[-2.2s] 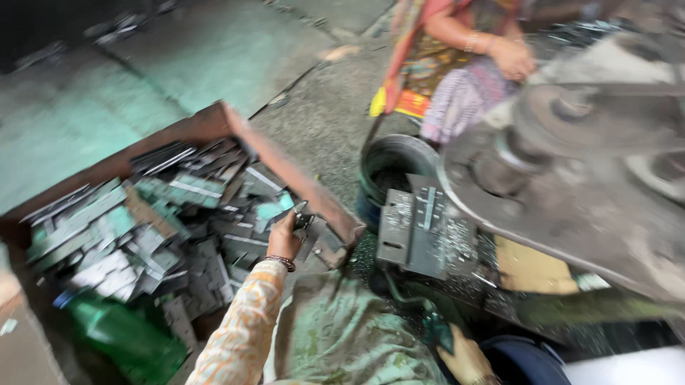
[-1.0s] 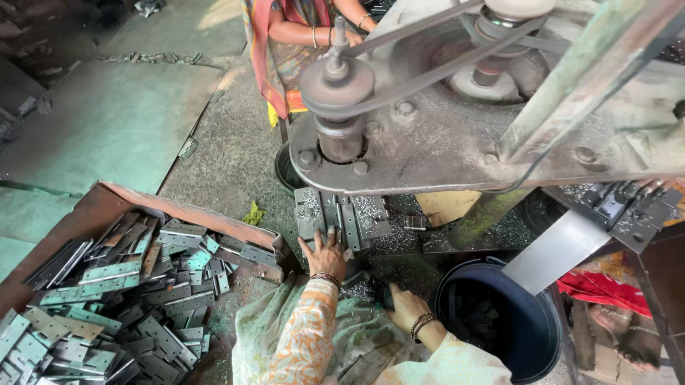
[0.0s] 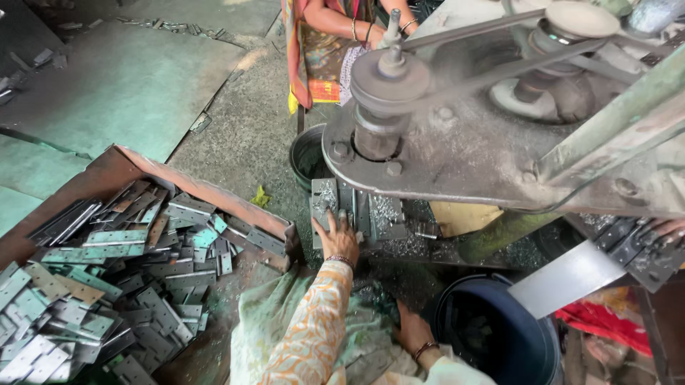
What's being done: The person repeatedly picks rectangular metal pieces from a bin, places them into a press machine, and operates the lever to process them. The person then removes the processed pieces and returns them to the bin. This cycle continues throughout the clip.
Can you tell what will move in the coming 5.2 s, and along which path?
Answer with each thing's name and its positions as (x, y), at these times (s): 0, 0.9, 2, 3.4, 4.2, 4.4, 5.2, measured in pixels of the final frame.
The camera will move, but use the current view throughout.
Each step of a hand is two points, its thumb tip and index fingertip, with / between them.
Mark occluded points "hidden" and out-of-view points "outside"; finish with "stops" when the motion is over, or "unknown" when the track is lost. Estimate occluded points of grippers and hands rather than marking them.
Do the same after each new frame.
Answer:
steel hinge plate with holes: (354, 212) (356, 204) (357, 205) (374, 245) (346, 227) (346, 226) (349, 208)
bent metal lever with green-wrapped grip: (385, 306) (386, 297) (382, 307) (378, 291) (378, 291) (377, 309) (381, 297)
left hand: (351, 232)/(346, 218) (355, 226)/(351, 215) (345, 207)/(344, 197) (341, 240)/(338, 229) (346, 257)/(342, 240) (343, 256)/(340, 237) (348, 233)/(347, 221)
right hand: (393, 327)/(397, 297) (393, 316)/(399, 284) (383, 321)/(393, 294) (387, 263)/(393, 249) (381, 308)/(389, 279) (384, 329)/(390, 301) (388, 318)/(394, 291)

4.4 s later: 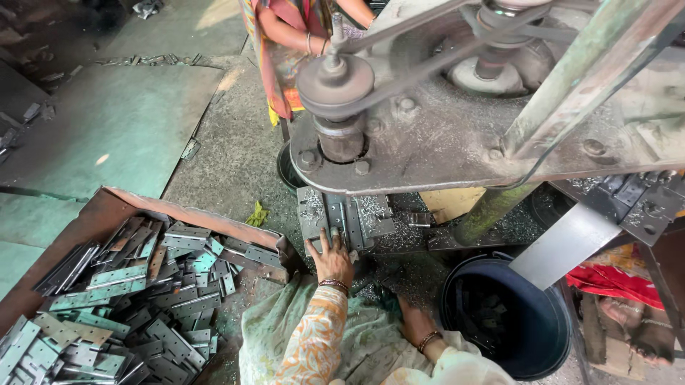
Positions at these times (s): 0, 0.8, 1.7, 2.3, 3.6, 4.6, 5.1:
steel hinge plate with holes: (344, 225) (344, 207) (344, 201) (344, 199) (344, 187) stops
bent metal lever with green-wrapped grip: (387, 302) (389, 289) (388, 281) (394, 288) (395, 284) stops
left hand: (344, 254)/(339, 237) (346, 232)/(343, 220) (344, 223)/(341, 215) (341, 216)/(337, 209) (350, 224)/(346, 214) (254, 266)/(245, 253) (223, 293)/(221, 284)
right hand: (398, 320)/(399, 291) (399, 308)/(401, 281) (401, 306)/(403, 278) (402, 307)/(405, 279) (408, 304)/(409, 274) (402, 296)/(403, 265) unknown

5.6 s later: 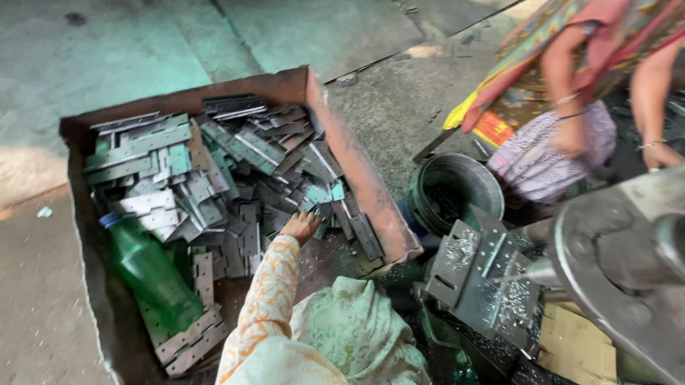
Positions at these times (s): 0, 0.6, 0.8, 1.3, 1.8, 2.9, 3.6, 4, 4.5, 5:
steel hinge plate with holes: (319, 217) (463, 287) (484, 313) (472, 291) (480, 273) (489, 263) (490, 259) (485, 252) (487, 254) (480, 288)
bent metal lever with green-wrapped grip: (462, 369) (473, 369) (479, 371) (475, 370) (473, 369) (454, 366) (454, 365) (454, 371) (459, 371) (467, 372)
left hand: (313, 226)/(318, 218) (442, 299)/(460, 294) (463, 316)/(484, 313) (450, 309)/(462, 286) (461, 295)/(460, 283) (477, 293)/(474, 272) (480, 270)/(479, 254) (477, 255)/(474, 244) (472, 268)/(469, 252) (454, 308)/(465, 292)
right hand: (457, 379)/(477, 352) outside/(484, 366) outside/(481, 371) outside/(480, 366) outside/(479, 364) outside/(464, 361) (443, 383)/(465, 361) outside/(465, 364) outside/(469, 367) outside/(474, 369)

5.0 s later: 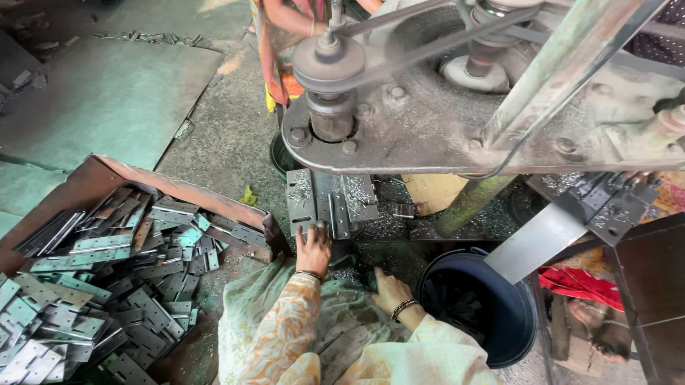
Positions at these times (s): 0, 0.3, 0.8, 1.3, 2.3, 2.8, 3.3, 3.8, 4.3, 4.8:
steel hinge plate with holes: (334, 216) (335, 229) (346, 219) (339, 210) (335, 198) (337, 201) (337, 191) (339, 187) (336, 182) (333, 178)
bent metal lever with green-wrapped grip: (367, 278) (370, 274) (370, 274) (373, 278) (372, 282) (374, 290) (376, 279) (379, 280) (373, 289) (373, 276)
left hand: (329, 244)/(328, 227) (329, 243)/(329, 226) (313, 225)/(306, 204) (340, 237)/(333, 224) (333, 219)/(328, 211) (337, 231)/(332, 223) (334, 222)/(331, 208) (333, 221)/(332, 204) (334, 206)/(330, 190) (237, 249)/(235, 236)
right hand: (376, 295)/(380, 272) (371, 257)/(380, 237) (365, 239)/(364, 230) (386, 302)/(385, 267) (383, 300)/(385, 272) (380, 304)/(385, 273) (385, 300)/(386, 271) (384, 295)/(389, 269) (376, 300)/(383, 270) (383, 288)/(387, 260)

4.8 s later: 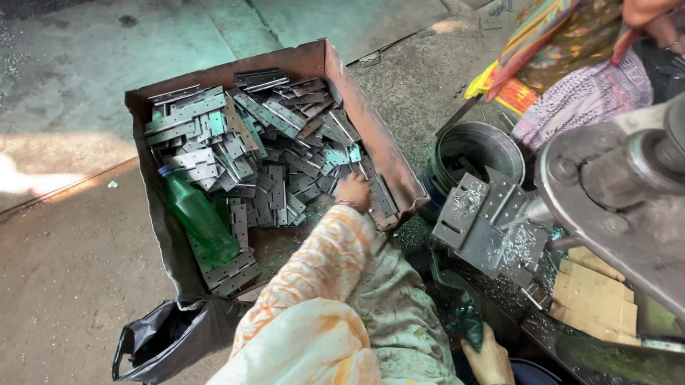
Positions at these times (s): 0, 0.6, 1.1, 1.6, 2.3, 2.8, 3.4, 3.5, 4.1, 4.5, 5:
steel hinge plate with holes: hidden hidden (315, 217) (316, 216) (445, 220) (484, 248) (493, 235) (496, 233) (493, 228) (501, 235) (498, 226)
bent metal lever with green-wrapped grip: (467, 324) (469, 333) (469, 327) (467, 332) (467, 324) (476, 322) (473, 320) (467, 321) (465, 320) (460, 329) (452, 325)
left hand: (367, 196)/(372, 183) (300, 192)/(298, 181) (312, 211)/(316, 192) (312, 211)/(325, 192) (412, 225)/(440, 218) (444, 263)/(474, 262) (466, 264)/(479, 256) (471, 262)/(482, 254) (474, 261)/(484, 250) (477, 261)/(491, 244) (486, 250)/(479, 238)
right hand: (462, 339)/(483, 318) (455, 330)/(479, 308) (454, 324)/(478, 305) (457, 326)/(482, 309) (464, 347)/(485, 323) (469, 343)/(486, 325) (468, 343)/(486, 320) (459, 348)/(484, 326) (459, 342)/(478, 323) (453, 344)/(477, 324) (446, 344)/(471, 322)

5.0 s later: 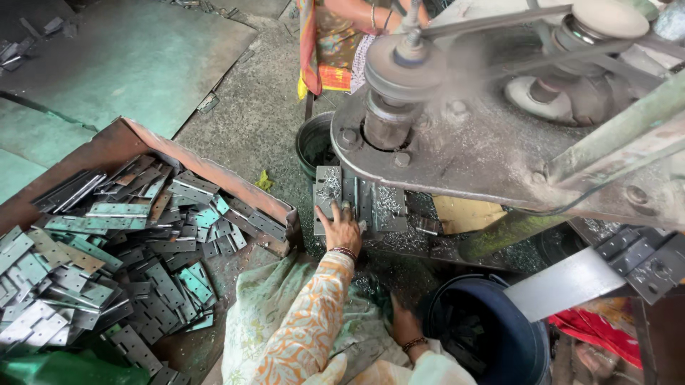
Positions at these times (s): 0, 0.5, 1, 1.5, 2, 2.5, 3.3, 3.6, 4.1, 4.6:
steel hinge plate with holes: (356, 201) (357, 197) (360, 194) (356, 193) (358, 189) (357, 188) (360, 199) (361, 226) (374, 236) (363, 239)
bent metal lever with green-wrapped grip: (380, 301) (384, 291) (387, 296) (384, 299) (384, 293) (388, 288) (391, 290) (390, 296) stops
left hand: (358, 225)/(351, 218) (352, 215)/(351, 207) (351, 210)/(350, 203) (350, 202)/(351, 191) (350, 204)/(348, 198) (349, 204)/(347, 196) (356, 223)/(356, 206) (348, 258)/(350, 242) (346, 235)/(342, 225) (337, 239)/(334, 219)
right hand: (385, 319)/(393, 287) (393, 315)/(398, 284) (389, 312)/(399, 286) (387, 324)/(395, 295) (392, 313)/(400, 285) (394, 309)/(400, 283) (397, 308)/(401, 279) (395, 312)/(398, 286) (391, 262)/(396, 249) (386, 257)/(385, 247)

